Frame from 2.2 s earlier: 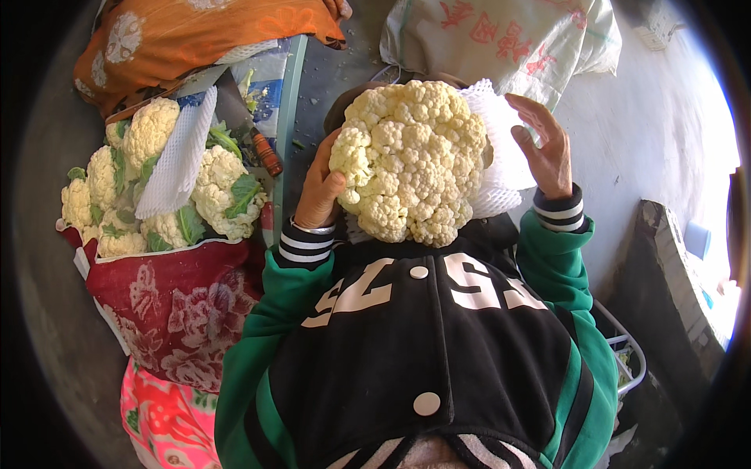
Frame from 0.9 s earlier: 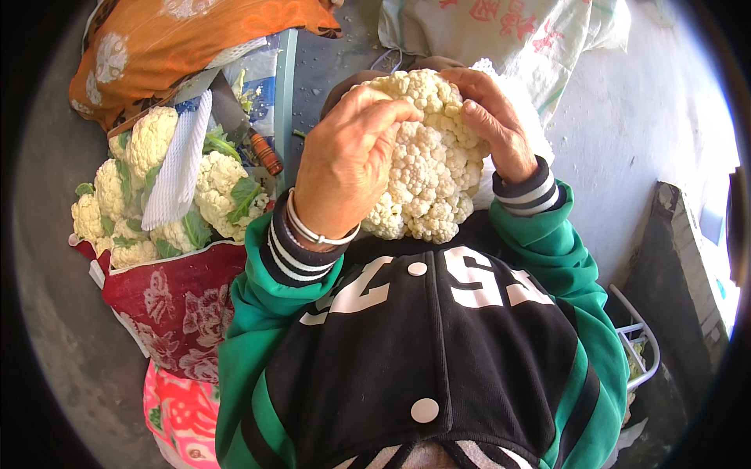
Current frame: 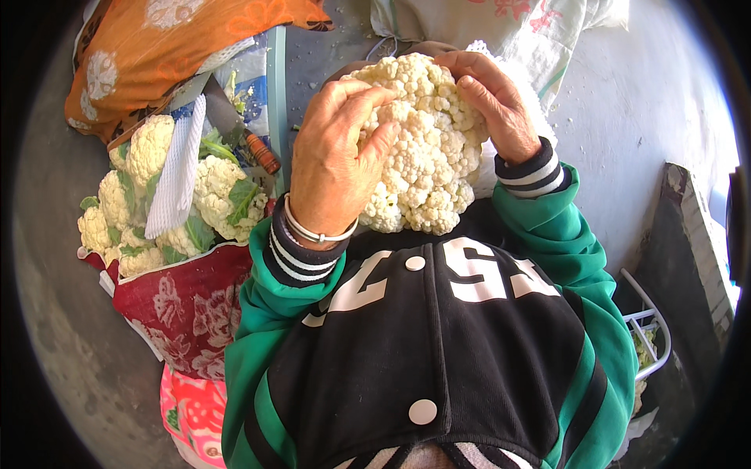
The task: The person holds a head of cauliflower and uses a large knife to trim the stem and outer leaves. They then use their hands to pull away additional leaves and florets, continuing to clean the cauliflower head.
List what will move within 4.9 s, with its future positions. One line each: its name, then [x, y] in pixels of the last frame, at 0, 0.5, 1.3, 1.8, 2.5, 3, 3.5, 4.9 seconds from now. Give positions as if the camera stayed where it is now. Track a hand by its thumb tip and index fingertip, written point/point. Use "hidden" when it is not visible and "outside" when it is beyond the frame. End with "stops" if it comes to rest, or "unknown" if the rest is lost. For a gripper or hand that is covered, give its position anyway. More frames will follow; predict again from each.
large trimmed cauliflower head: [413, 143] [412, 150] [406, 151] [406, 150] [400, 146] [399, 146] [397, 137] [394, 134]
left hand: [388, 123]/[389, 93] [396, 155]/[389, 127] [366, 139]/[356, 119] [342, 123]/[351, 106] [347, 139]/[329, 112] [342, 132]/[319, 95] [329, 110]/[316, 96] [413, 181]/[406, 174]
right hand: [458, 80]/[436, 68] [471, 107]/[446, 74] [472, 105]/[451, 74] [473, 96]/[451, 69] [462, 73]/[446, 64] [461, 71]/[447, 65] [443, 42]/[436, 45] [443, 43]/[436, 47]

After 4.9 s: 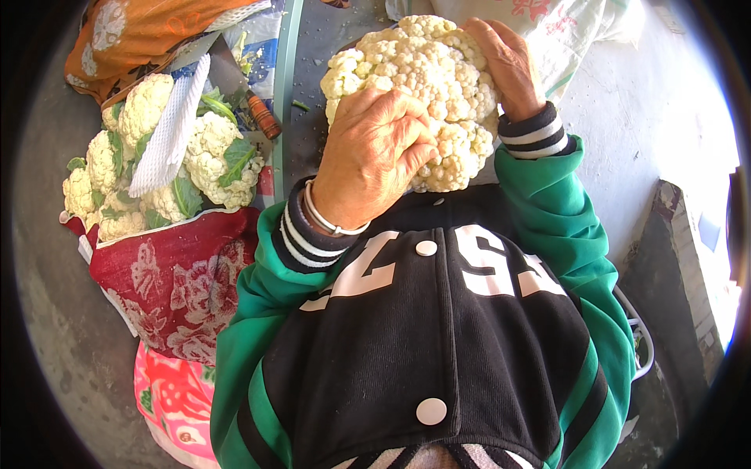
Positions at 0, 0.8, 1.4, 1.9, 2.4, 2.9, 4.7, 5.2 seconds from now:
large trimmed cauliflower head: [412, 102] [410, 103] [411, 102] [413, 102] [417, 107] [422, 109] [383, 112] [409, 102]
cleaver with wooden handle: [237, 80] [237, 80] [237, 80] [237, 80] [237, 80] [232, 81] [468, 2] [518, 51]
left hand: [430, 149]/[424, 140] [280, 113]/[264, 95] [412, 140]/[416, 122] [416, 135]/[422, 118] [383, 130]/[369, 107] [277, 104]/[266, 90] [443, 188]/[385, 80] [427, 127]/[336, 57]
right hand: [471, 23]/[460, 28] [469, 22]/[459, 29] [472, 22]/[461, 31] [471, 22]/[460, 29] [478, 28]/[468, 40] [483, 32]/[470, 39] [472, 56]/[464, 28] [510, 109]/[505, 93]

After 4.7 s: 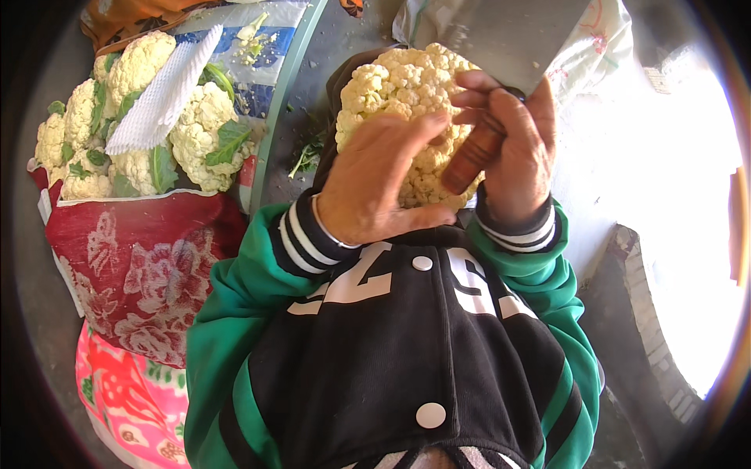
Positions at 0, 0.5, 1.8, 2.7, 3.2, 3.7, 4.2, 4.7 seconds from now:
large trimmed cauliflower head: [411, 121] [427, 118] hidden [425, 123] [421, 120] [420, 121] stops
cleaver with wooden handle: [520, 49] [539, 96] [490, 105] [502, 94] [494, 91] [480, 88] [476, 91] [476, 96]
left hand: [444, 202]/[428, 92] [433, 144]/[370, 59] unknown
right hand: [502, 92]/[498, 66] [513, 142]/[510, 128] [477, 163]/[492, 127] [483, 149]/[487, 126] [478, 141]/[483, 122] [475, 133]/[478, 118] [472, 134]/[473, 122] [470, 137]/[467, 129]

